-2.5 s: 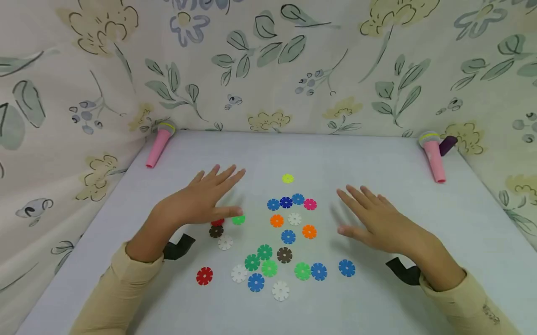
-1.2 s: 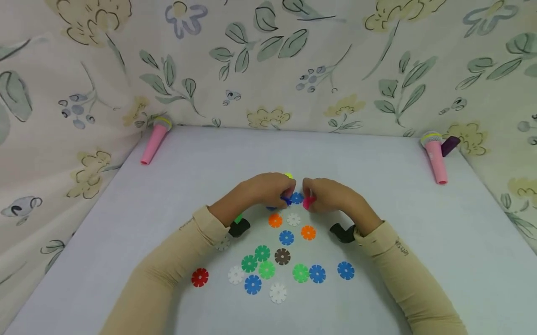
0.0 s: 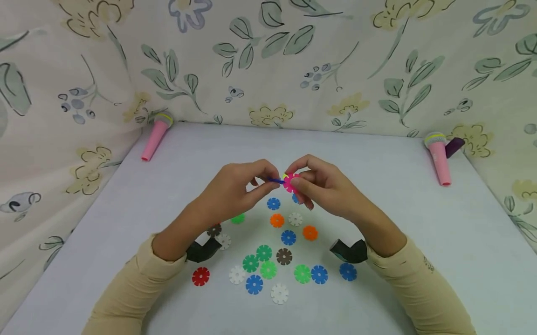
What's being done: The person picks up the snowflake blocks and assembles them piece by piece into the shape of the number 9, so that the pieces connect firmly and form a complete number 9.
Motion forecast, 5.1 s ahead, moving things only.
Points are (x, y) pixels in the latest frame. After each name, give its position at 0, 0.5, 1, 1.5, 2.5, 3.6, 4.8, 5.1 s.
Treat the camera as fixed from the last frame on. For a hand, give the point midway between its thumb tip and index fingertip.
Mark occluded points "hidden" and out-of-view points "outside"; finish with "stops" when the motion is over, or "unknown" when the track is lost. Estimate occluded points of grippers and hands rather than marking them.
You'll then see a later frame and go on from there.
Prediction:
dark blue snowflake block: (276, 181) (281, 181) (278, 180) (275, 175) (273, 177) (272, 176) (274, 180) (268, 198)
pink snowflake block: (291, 182) (292, 183) (289, 184) (287, 177) (286, 179) (285, 177) (286, 181) (279, 192)
yellow snowflake block: (285, 176) (285, 176) hidden hidden (297, 173) (300, 173) (298, 177) (288, 186)

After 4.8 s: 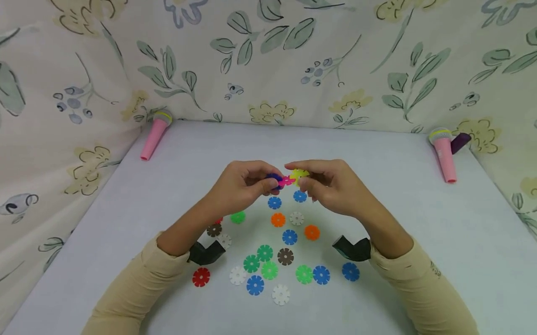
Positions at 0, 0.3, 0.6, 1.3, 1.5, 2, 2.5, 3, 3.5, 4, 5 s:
dark blue snowflake block: (274, 180) (268, 198) (264, 204) (263, 203) (264, 199) (261, 183) (255, 184) (249, 184) (246, 185) hidden hidden
pink snowflake block: (286, 181) (279, 192) (276, 194) (270, 199) (270, 195) (271, 181) (263, 180) (255, 178) (256, 182) (251, 183) hidden
yellow snowflake block: (299, 176) (289, 185) (283, 192) (283, 187) (281, 185) (285, 182) (287, 187) (271, 174) (262, 172) (258, 172) (268, 187)
blue snowflake block: (300, 195) (300, 195) (300, 197) (300, 199) (299, 196) (296, 185) (298, 187) (284, 179) (277, 173) (273, 174) (280, 189)
orange snowflake block: (278, 220) (278, 220) (278, 220) (278, 220) (278, 220) (278, 220) (278, 220) (278, 220) (277, 220) (279, 198) (294, 188)
left hand: (279, 183) (278, 188) (280, 192) (278, 188) (277, 186) (282, 185) (285, 186) (276, 176) (279, 174) (278, 176) (289, 194)
right hand: (292, 176) (286, 183) (281, 189) (300, 201) (301, 199) (294, 185) (294, 186) (290, 173) (276, 224) (281, 203) (295, 188)

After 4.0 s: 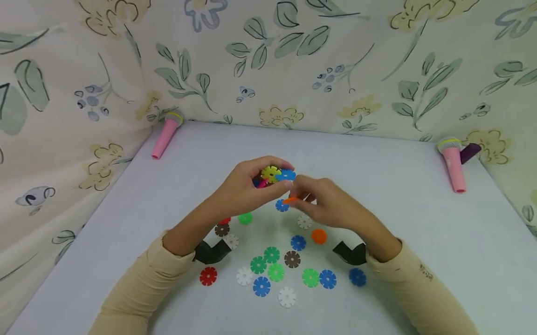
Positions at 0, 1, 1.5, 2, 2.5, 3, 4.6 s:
dark blue snowflake block: hidden hidden hidden (279, 196) (275, 203) (292, 203) (279, 198)
pink snowflake block: (263, 184) hidden hidden (273, 195) (272, 199) (285, 201) (273, 196)
yellow snowflake block: (270, 174) (280, 189) (274, 191) (267, 179) (273, 191) hidden hidden
blue snowflake block: (285, 176) (292, 191) (288, 192) (281, 189) (274, 187) (285, 193) (273, 189)
orange snowflake block: (289, 200) (307, 190) (304, 190) (290, 177) (286, 176) (294, 183) (282, 178)
white snowflake block: (305, 221) (305, 221) (305, 221) (305, 221) (306, 215) (311, 189) (295, 181)
left hand: (290, 178) (300, 197) (298, 196) (288, 179) (283, 177) (291, 187) (278, 179)
right hand: (290, 205) (307, 190) (299, 193) (300, 223) (305, 216) (307, 189) unknown

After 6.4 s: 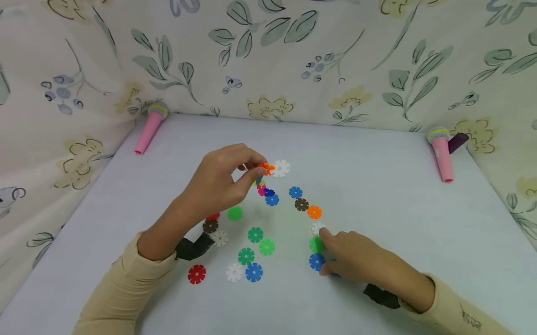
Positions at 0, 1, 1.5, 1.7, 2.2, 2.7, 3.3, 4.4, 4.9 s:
dark blue snowflake block: (268, 193) (251, 209) (232, 206) (231, 205) (232, 207) (232, 211) (204, 204) (211, 185) (216, 187)
pink snowflake block: (262, 191) (246, 199) hidden hidden hidden hidden hidden (203, 183) (207, 183)
yellow snowflake block: (262, 184) (247, 189) hidden hidden hidden hidden hidden (199, 177) (204, 175)
orange snowflake block: (267, 168) (254, 162) (252, 157) (250, 155) (250, 155) (254, 163) (237, 162) (191, 150) (195, 147)
white snowflake block: (280, 168) (269, 160) (268, 160) (266, 157) (267, 157) (269, 166) (252, 170) (209, 145) (212, 144)
light green snowflake block: (316, 245) (301, 213) (289, 151) (291, 148) (285, 157) (285, 166) (265, 175) (223, 135) (224, 136)
brown snowflake block: (210, 225) (210, 225) (210, 225) (210, 225) (210, 225) (210, 225) (210, 225) (210, 225) (224, 228)
left hand: (263, 172) (255, 164) (252, 156) (251, 155) (250, 155) (254, 159) (239, 163) (219, 148) (220, 145)
right hand: (322, 262) (302, 217) (288, 148) (289, 147) (285, 152) (283, 164) (262, 173) (222, 223) (222, 231)

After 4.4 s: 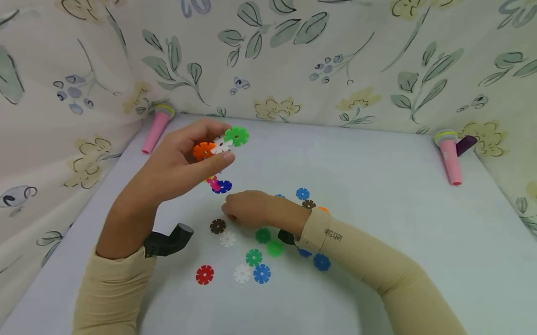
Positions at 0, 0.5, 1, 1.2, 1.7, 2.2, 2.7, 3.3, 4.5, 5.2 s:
dark blue snowflake block: (223, 186) (227, 189) (235, 191) (247, 197) (259, 200) (266, 204) (253, 185) (256, 196) (255, 190) (260, 199)
pink snowflake block: (215, 184) (218, 184) (227, 186) (238, 193) (250, 198) (257, 201) (244, 186) (244, 191) (245, 187) (249, 195)
orange snowflake block: (204, 151) (208, 148) (219, 152) (232, 159) (244, 170) (248, 177) (228, 162) (221, 161) (223, 162) (232, 170)
white snowflake block: (222, 146) (224, 146) (235, 149) (247, 157) hidden hidden hidden (232, 161) hidden (242, 172)
light green snowflake block: (237, 137) (238, 137) (249, 143) (261, 150) (273, 158) (278, 166) (253, 155) (244, 150) (247, 153) (254, 164)
brown snowflake block: (218, 226) (234, 229) (289, 156) (288, 160) (291, 166) (293, 174) (270, 161) (262, 157) (267, 159) (273, 170)
red snowflake block: (222, 217) (222, 217) (222, 217) (222, 217) (222, 217) (222, 217) (222, 217) (238, 217) (287, 165) (289, 169)
left hand: (231, 150) (232, 146) (245, 148) (260, 152) (272, 159) (276, 168) (259, 161) (255, 157) (261, 158) (266, 173)
right hand: (230, 224) (230, 232) (282, 162) (290, 156) (290, 161) (291, 169) (279, 156) (239, 223) (285, 167) (283, 170)

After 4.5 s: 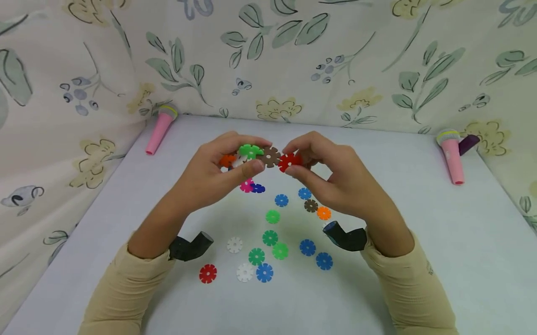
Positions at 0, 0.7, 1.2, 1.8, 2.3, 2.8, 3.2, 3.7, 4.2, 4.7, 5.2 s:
dark blue snowflake block: (258, 188) (263, 197) (243, 210) (236, 204) (241, 200) (256, 194) (267, 190) (277, 212) (289, 209) (283, 195) (278, 187)
pink snowflake block: (248, 185) (252, 193) (232, 205) (226, 199) (231, 198) (243, 190) (255, 187) (263, 208) (275, 204) (270, 193) (267, 186)
yellow snowflake block: hidden hidden (227, 198) (222, 195) (227, 190) (232, 186) (244, 183) (250, 203) (263, 200) (261, 191) hidden
blue snowflake block: hidden hidden hidden hidden hidden (226, 183) (237, 181) (242, 196) (254, 193) hidden hidden
orange snowflake block: (227, 161) (235, 169) (220, 173) (213, 171) (218, 172) (215, 164) (224, 164) (241, 186) (253, 185) (239, 180) (235, 175)
light green snowflake block: (249, 152) (256, 163) (243, 166) (236, 163) (241, 166) (232, 148) (236, 149) (243, 161) (253, 166) (249, 168) (239, 162)
brown snowflake block: (269, 156) (275, 167) (261, 172) (252, 167) (258, 170) (247, 149) (251, 148) (258, 157) (263, 164) (260, 167) (248, 164)
red snowflake block: (289, 163) (291, 166) (275, 173) (268, 169) (273, 173) (263, 148) (266, 146) (272, 152) (279, 158) (276, 160) (262, 153)
blue snowflake block: (264, 273) (264, 273) (264, 273) (257, 278) (260, 241) (279, 161) (281, 159) (289, 165) (295, 168) (294, 165) (279, 158)
left hand: (264, 156) (269, 171) (259, 175) (253, 173) (256, 175) (249, 154) (254, 152) (266, 154) (272, 162) (276, 167) (270, 163)
right hand: (287, 166) (286, 169) (267, 176) (261, 282) (258, 243) (273, 166) (281, 157) (288, 160) (293, 160) (296, 154) (321, 209)

